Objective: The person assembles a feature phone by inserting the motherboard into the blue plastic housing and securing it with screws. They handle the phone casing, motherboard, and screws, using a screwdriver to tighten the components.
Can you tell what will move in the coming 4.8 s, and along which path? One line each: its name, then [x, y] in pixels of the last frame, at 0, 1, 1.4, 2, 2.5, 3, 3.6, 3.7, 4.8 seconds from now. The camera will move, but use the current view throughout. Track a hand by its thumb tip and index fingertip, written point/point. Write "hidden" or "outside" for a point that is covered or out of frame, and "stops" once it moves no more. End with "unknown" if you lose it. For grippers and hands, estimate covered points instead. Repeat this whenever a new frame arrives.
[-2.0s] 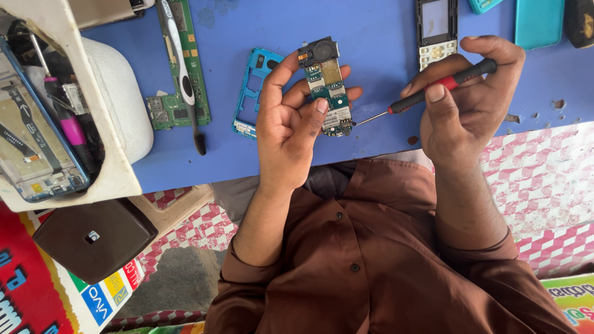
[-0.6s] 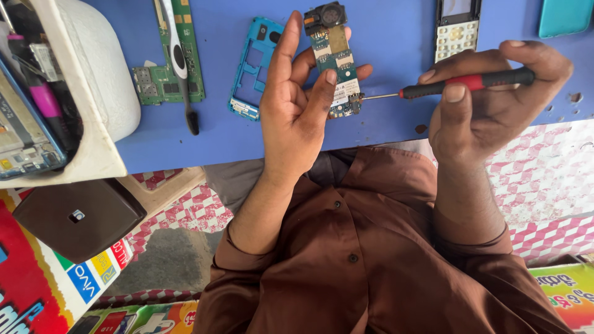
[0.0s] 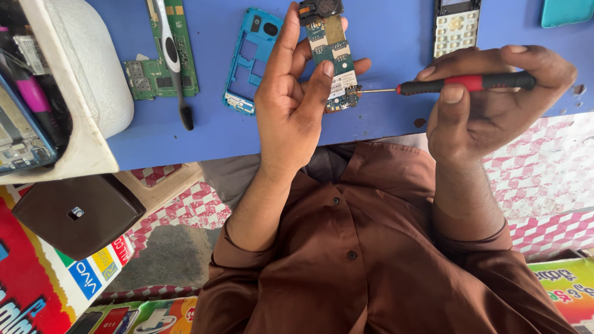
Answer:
feature phone motherboard with screen: [330, 54] [329, 51] [329, 51] [334, 50] [343, 52] [333, 60] [353, 63] stops
red and black screwdriver: [457, 84] [452, 82] [456, 87] [461, 85] [477, 65] [473, 53] [483, 55] [495, 52] [541, 57]
left hand: [328, 66]/[294, 10] [326, 64]/[293, 2] [327, 61]/[286, 8] [334, 64]/[298, 11] [344, 74]/[310, 22] [330, 81]/[291, 19] [310, 78]/[294, 45] [293, 85]/[286, 60] [269, 143]/[211, 122]
right hand: [446, 84]/[504, 47] [446, 84]/[495, 46] [451, 91]/[501, 56] [457, 88]/[513, 51] [495, 62]/[537, 35] [499, 55]/[539, 22] [526, 64]/[563, 25] [551, 64]/[583, 23] outside

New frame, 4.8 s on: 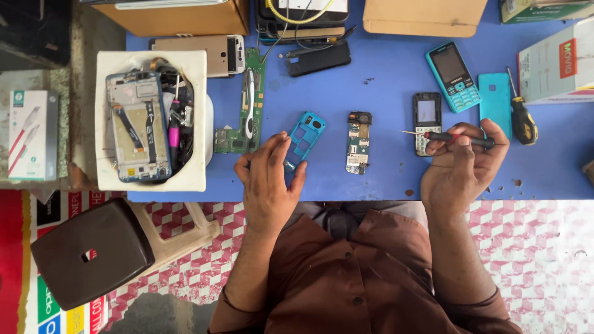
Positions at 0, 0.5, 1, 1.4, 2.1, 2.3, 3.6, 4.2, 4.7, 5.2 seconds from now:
feature phone motherboard with screen: [358, 142] [358, 142] [358, 142] [358, 142] [358, 142] [358, 142] [355, 137] [358, 144] [368, 145] [370, 141]
red and black screwdriver: [449, 138] [468, 118] [461, 118] [459, 118] stops
blue plastic phone housing: [303, 140] [303, 140] [303, 140] [303, 140] [303, 140] [302, 131] [322, 122] [331, 127] [321, 125] [319, 119]
left hand: [305, 162]/[285, 138] [305, 150]/[286, 132] [311, 146]/[289, 129] [309, 145]/[294, 126] [310, 146]/[292, 120] [309, 146]/[291, 120] [310, 131]/[301, 114] [321, 129]/[313, 120] [318, 128]/[306, 127] [325, 132]/[311, 125]
right hand: [465, 137]/[484, 127] [472, 119]/[488, 125] [465, 117]/[474, 125] [456, 118]/[472, 108] [481, 117]/[489, 112] [501, 132]/[502, 126] [352, 136]/[379, 88] [369, 128]/[382, 95] [378, 133]/[396, 101] [378, 126]/[396, 95]

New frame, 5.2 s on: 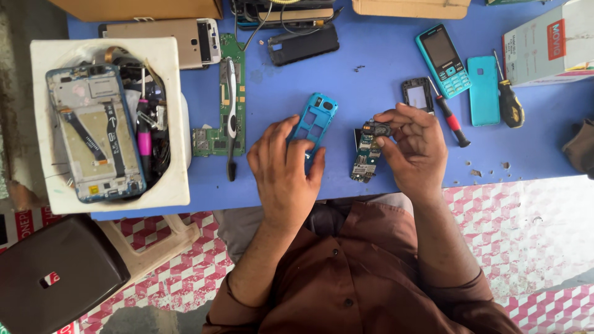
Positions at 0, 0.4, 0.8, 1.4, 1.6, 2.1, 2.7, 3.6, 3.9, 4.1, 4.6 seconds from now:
feature phone motherboard with screen: [368, 151] [371, 150] [374, 150] [366, 161] [374, 161] [392, 162] [390, 162] [390, 164] [388, 163] [388, 163] [383, 162]
left hand: [322, 149]/[308, 144] [388, 183]/[357, 152] [372, 177]/[367, 151] [353, 166]/[356, 161] [366, 175]/[368, 168] [389, 166]/[384, 163] [390, 165]/[384, 165] [392, 166]/[388, 163] [391, 164]/[389, 162] [390, 165]/[388, 164] [382, 162]/[379, 166]
right hand: [380, 138]/[401, 106] [380, 139]/[403, 105] [390, 146]/[408, 118] [393, 192]/[414, 132] [387, 170]/[407, 129] [404, 166]/[408, 141] [402, 162]/[405, 138] [402, 157]/[403, 143] [398, 155]/[401, 141] [402, 152]/[400, 145] [394, 164]/[404, 132]

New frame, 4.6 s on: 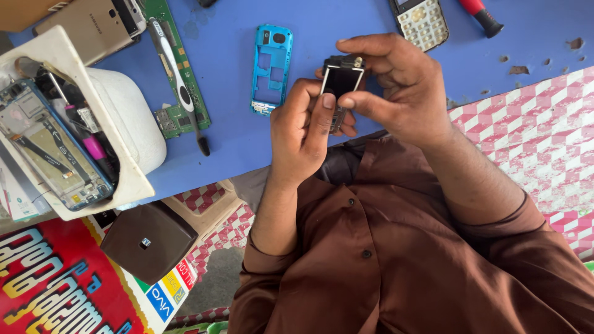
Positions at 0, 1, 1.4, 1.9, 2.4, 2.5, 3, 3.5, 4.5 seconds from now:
feature phone motherboard with screen: [339, 93] [360, 79] [352, 85] [329, 81] [314, 72] [313, 71] [326, 56] [297, 64] [307, 58]
blue plastic phone housing: [271, 70] [271, 70] [271, 70] [272, 73] [299, 67] [302, 65] [321, 67] [308, 61] [322, 58]
left hand: [330, 95]/[334, 100] [274, 112]/[280, 92] [239, 106]/[211, 93] [257, 102]/[197, 54] [259, 94]/[252, 42] [259, 91]/[254, 42] [294, 93]/[250, 46] [245, 83]/[258, 54] [267, 83]/[271, 66]
right hand: [343, 95]/[347, 47] [388, 54]/[384, 32] [377, 60]/[376, 36] [350, 59]/[353, 28] [328, 50]/[336, 23] [326, 49]/[333, 22] [330, 45]/[339, 13] [312, 56]/[319, 28] [322, 46]/[343, 17]

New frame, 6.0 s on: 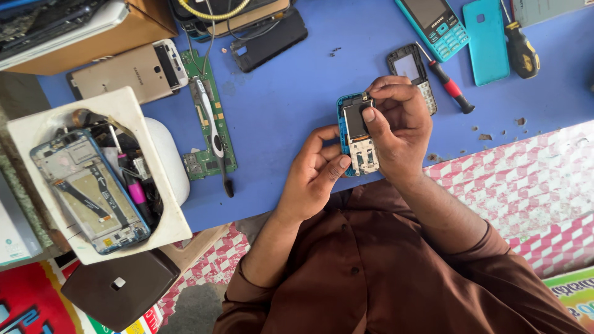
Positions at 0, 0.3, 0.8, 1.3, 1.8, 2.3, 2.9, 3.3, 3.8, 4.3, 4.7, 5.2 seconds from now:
blue plastic phone housing: [351, 133] [350, 134] [347, 134] [350, 132] [353, 134] [356, 135] [359, 137] [359, 136] [361, 138] [359, 135] [363, 134] [354, 130]
left hand: [345, 155]/[347, 129] [346, 156]/[346, 133] [350, 165]/[345, 138] [348, 159]/[346, 130] [351, 155]/[346, 138] [353, 158]/[349, 139] [355, 158]/[353, 136] [355, 157]/[351, 138] [356, 158]/[352, 140] [356, 157]/[352, 133] [359, 156]/[355, 135] [351, 153]/[348, 128]
right hand: [365, 110]/[376, 98] [364, 110]/[374, 99] [359, 110]/[372, 93] [360, 110]/[374, 89] [364, 121]/[363, 101] [371, 123]/[372, 110] [379, 119]/[373, 109] [382, 120]/[367, 109] [383, 121]/[369, 118] [368, 129]/[364, 103] [366, 125]/[370, 113] [365, 121]/[355, 96]

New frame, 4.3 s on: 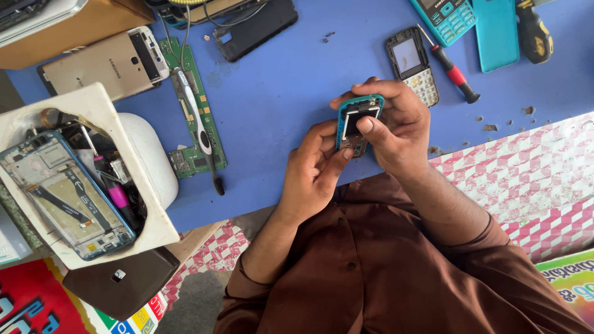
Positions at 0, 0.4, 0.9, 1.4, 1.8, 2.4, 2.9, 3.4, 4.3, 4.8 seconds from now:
feature phone motherboard with screen: [356, 129] [363, 129] [350, 124] [353, 124] [359, 116] [360, 116] [358, 115] [358, 122] [365, 131] [368, 126]
blue plastic phone housing: [354, 126] [358, 126] [349, 122] [352, 121] [356, 114] [355, 112] [350, 112] [354, 118] [359, 127] [364, 118]
left hand: [351, 150]/[347, 124] [354, 149]/[350, 126] [346, 146]/[343, 119] [350, 146]/[345, 118] [355, 152]/[348, 118] [343, 145]/[336, 125] [342, 146]/[331, 124] [349, 150]/[339, 125] [356, 149]/[347, 135] [353, 149]/[346, 126]
right hand: [362, 121]/[358, 91] [361, 116]/[365, 102] [359, 112]/[349, 84] [356, 106]/[353, 85] [361, 100]/[361, 77] [345, 134]/[347, 88] [347, 129]/[347, 89] [371, 104]/[352, 94] [378, 105]/[360, 106] [399, 105]/[374, 103]

